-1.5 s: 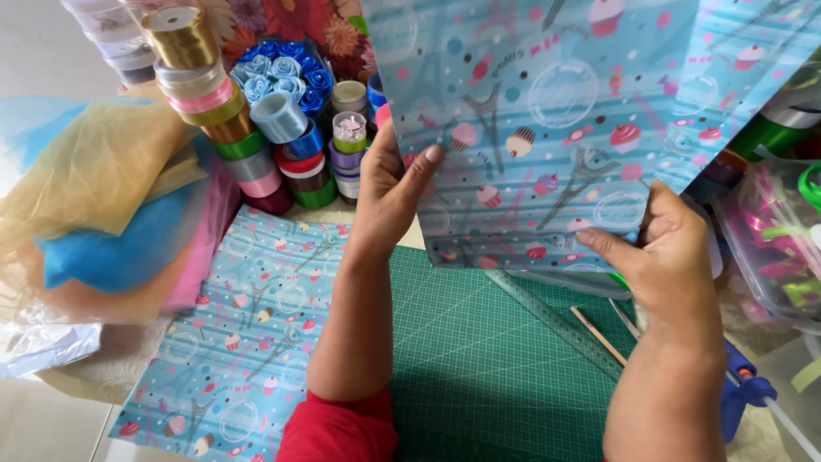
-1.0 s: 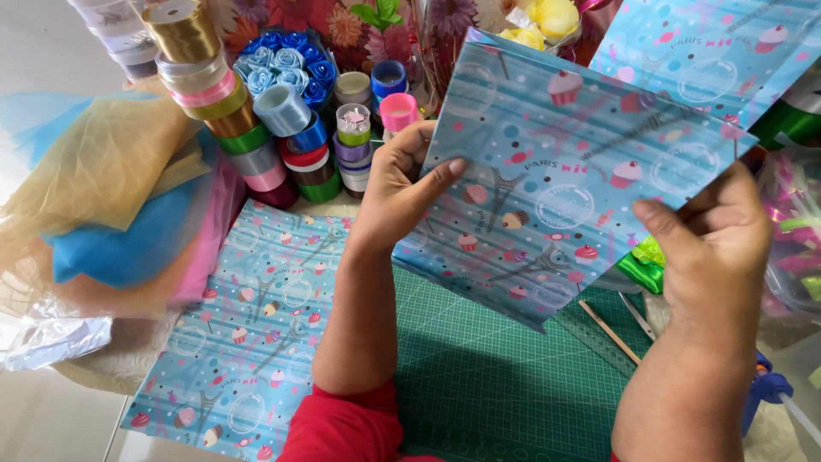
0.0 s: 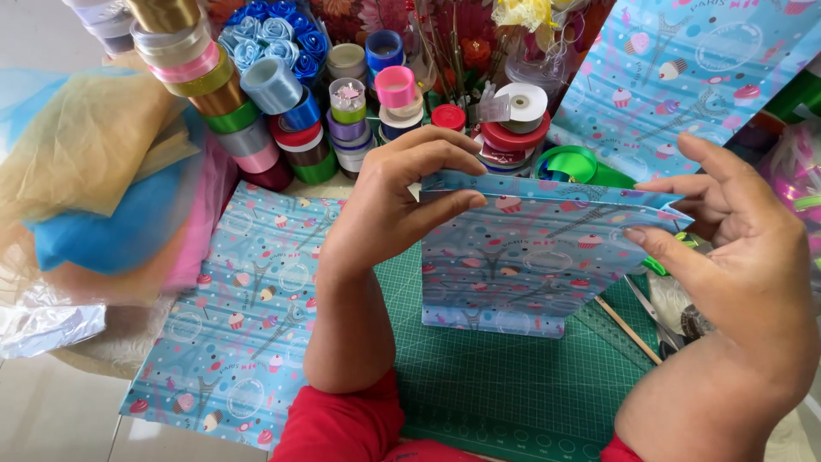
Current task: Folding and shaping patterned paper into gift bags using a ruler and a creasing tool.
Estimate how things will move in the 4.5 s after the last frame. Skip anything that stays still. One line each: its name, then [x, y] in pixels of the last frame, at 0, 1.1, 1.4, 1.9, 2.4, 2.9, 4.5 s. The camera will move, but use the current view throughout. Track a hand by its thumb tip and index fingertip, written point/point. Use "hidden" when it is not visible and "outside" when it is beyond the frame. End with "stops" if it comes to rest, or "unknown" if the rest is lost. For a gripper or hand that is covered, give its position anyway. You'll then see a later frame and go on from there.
blue cupcake-patterned paper gift bag: [520, 254] [510, 243] [511, 250] [507, 262] [513, 268] [520, 264] [666, 101]
left hand: [484, 197]/[481, 174] [483, 187]/[467, 187] [487, 201]/[470, 199] [459, 194]/[465, 199] [464, 198]/[462, 205] [470, 216]/[471, 205] [457, 134]/[427, 48]
right hand: [630, 231]/[683, 136] [660, 210]/[688, 184] [628, 219]/[644, 203] [603, 262]/[617, 254] [600, 308]/[612, 289] [602, 290]/[610, 241] outside

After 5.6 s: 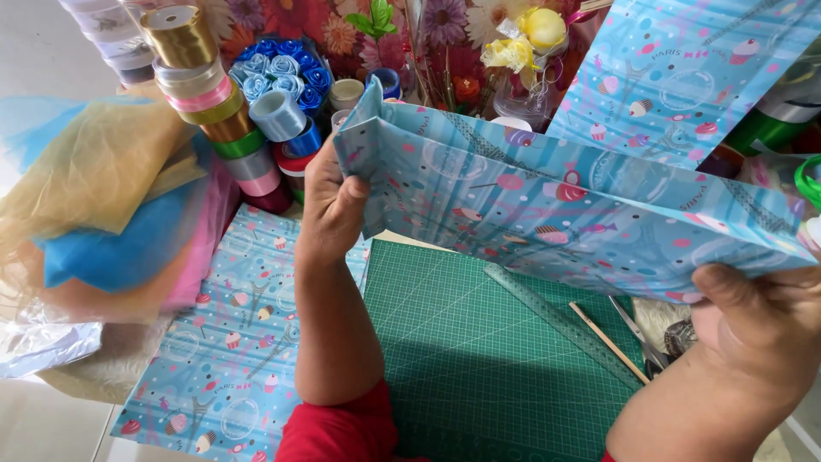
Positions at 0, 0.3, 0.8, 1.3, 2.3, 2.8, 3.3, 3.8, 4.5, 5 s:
blue cupcake-patterned paper gift bag: [552, 212] [550, 205] [556, 210] [529, 109] [565, 103] [548, 100] [538, 110] [532, 111] [528, 122] [520, 114]
left hand: [356, 180]/[382, 135] [347, 180]/[362, 115] [386, 164]/[402, 116] [334, 125]/[332, 109] [435, 158]/[437, 119] [446, 165]/[426, 181] [449, 169]/[450, 152] [430, 168]/[429, 142] [417, 189]/[409, 152] [451, 244]/[431, 120]
right hand: [707, 263]/[721, 226] [735, 283]/[779, 199] [679, 257]/[702, 242] [721, 214]/outside [605, 206]/[617, 183] [595, 204]/[607, 179] [588, 200]/[603, 187] [599, 190]/[608, 167] [619, 191]/[629, 162] [607, 185]/[608, 177]

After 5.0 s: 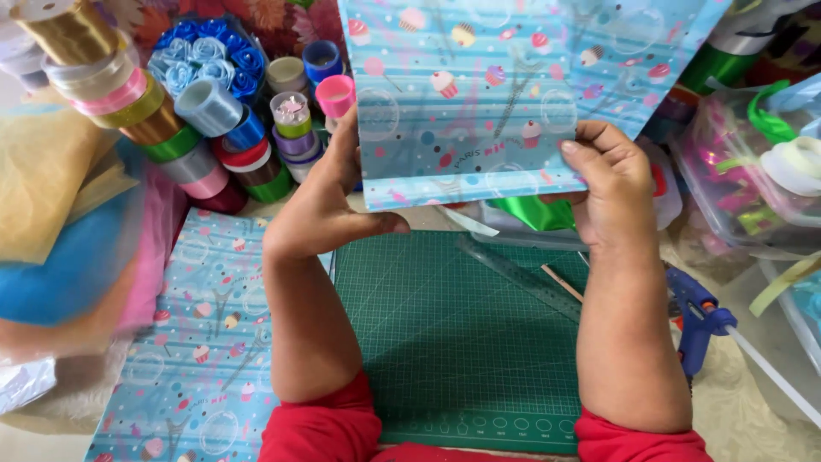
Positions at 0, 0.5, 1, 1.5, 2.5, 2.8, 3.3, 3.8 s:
blue cupcake-patterned paper gift bag: [464, 77] [453, 115] [461, 125] [402, 113] [685, 17] [632, 34] [616, 41] [610, 53]
left hand: [408, 227]/[367, 94] [382, 216]/[350, 110] [381, 179]/[357, 112] [341, 137]/[300, 78] outside outside [557, 31]/outside [545, 71]/[544, 29]
right hand: [565, 143]/[565, 135] [583, 158]/[583, 132] [546, 187]/[574, 135] [486, 238]/[495, 151] [663, 128]/[674, 127] [625, 135]/[637, 130] [610, 137]/[651, 149] [602, 151]/[639, 158]

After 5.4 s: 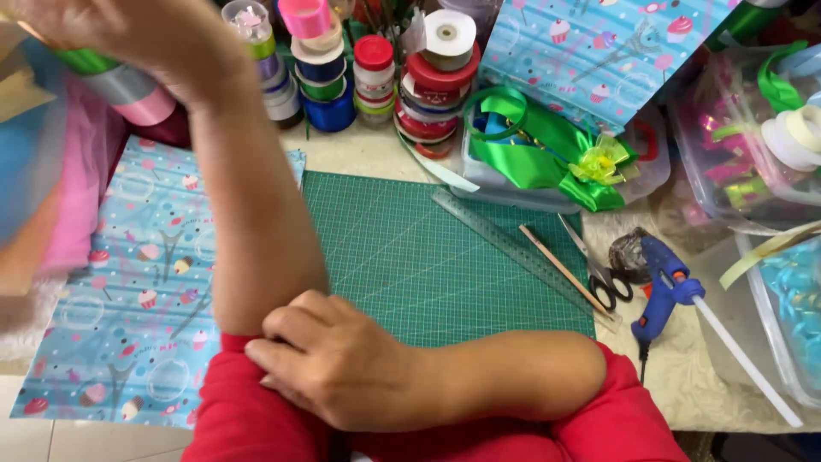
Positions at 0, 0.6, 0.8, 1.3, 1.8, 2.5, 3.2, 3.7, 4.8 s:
right hand: [262, 373]/[257, 349] [246, 408]/[249, 342] [243, 408]/[271, 360] [240, 417]/[251, 371] [238, 416]/[254, 377] [237, 405]/[260, 354] [238, 400]/[279, 352] [234, 387]/[251, 291] [243, 409]/[286, 354]

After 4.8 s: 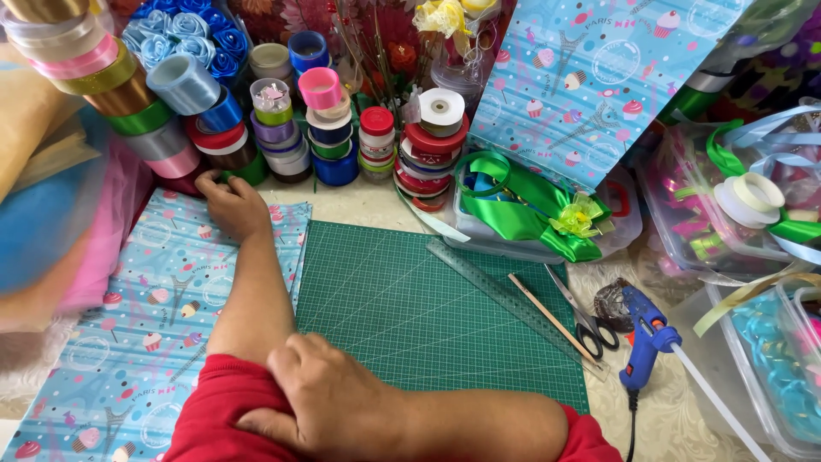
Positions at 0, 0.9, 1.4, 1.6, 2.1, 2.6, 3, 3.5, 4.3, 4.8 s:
left hand: [228, 184]/[219, 175] [229, 183]/[221, 175] [240, 185]/[239, 188] [241, 183]/[239, 186] [245, 184]/[242, 185] [252, 183]/[248, 183] [269, 181]/[257, 179] stops
right hand: [241, 424]/[283, 378] [244, 437]/[230, 392] [244, 419]/[230, 368] [246, 423]/[236, 386] [251, 414]/[232, 343] [248, 411]/[229, 330] [249, 445]/[221, 365] [250, 409]/[238, 333] [264, 428]/[222, 357] [261, 410]/[210, 362]

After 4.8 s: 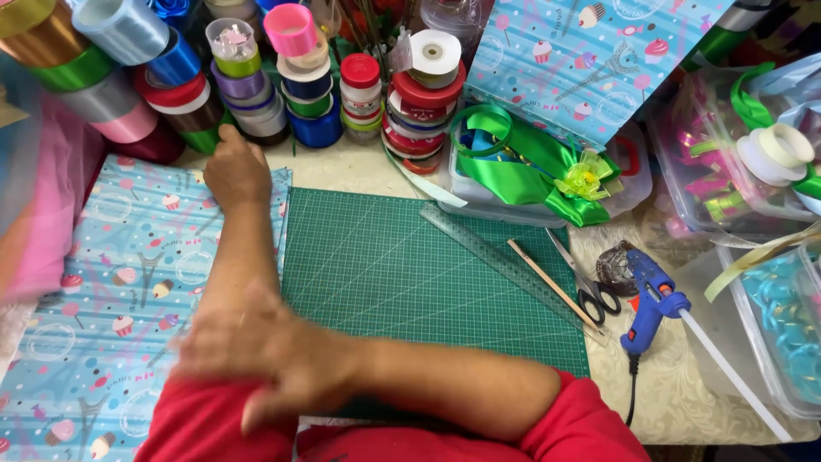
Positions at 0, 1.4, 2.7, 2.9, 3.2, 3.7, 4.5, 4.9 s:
folded blue cupcake-patterned paper sheet: [144, 298] [180, 278] [379, 293] [373, 294] [380, 310] [379, 326] [383, 312] [416, 268]
left hand: [247, 145]/[229, 138] outside [286, 432]/[310, 405] [285, 417]/[302, 404] [289, 416]/[304, 411] [270, 399]/[267, 395] [150, 170]/[118, 142] [572, 298]/[590, 269]
right hand: [243, 407]/[181, 355] [354, 263]/[329, 199] [493, 376]/[477, 365] [486, 377]/[475, 365] [488, 421]/[483, 385] [487, 405]/[484, 385] [535, 430]/[562, 404] [477, 392]/[474, 411]

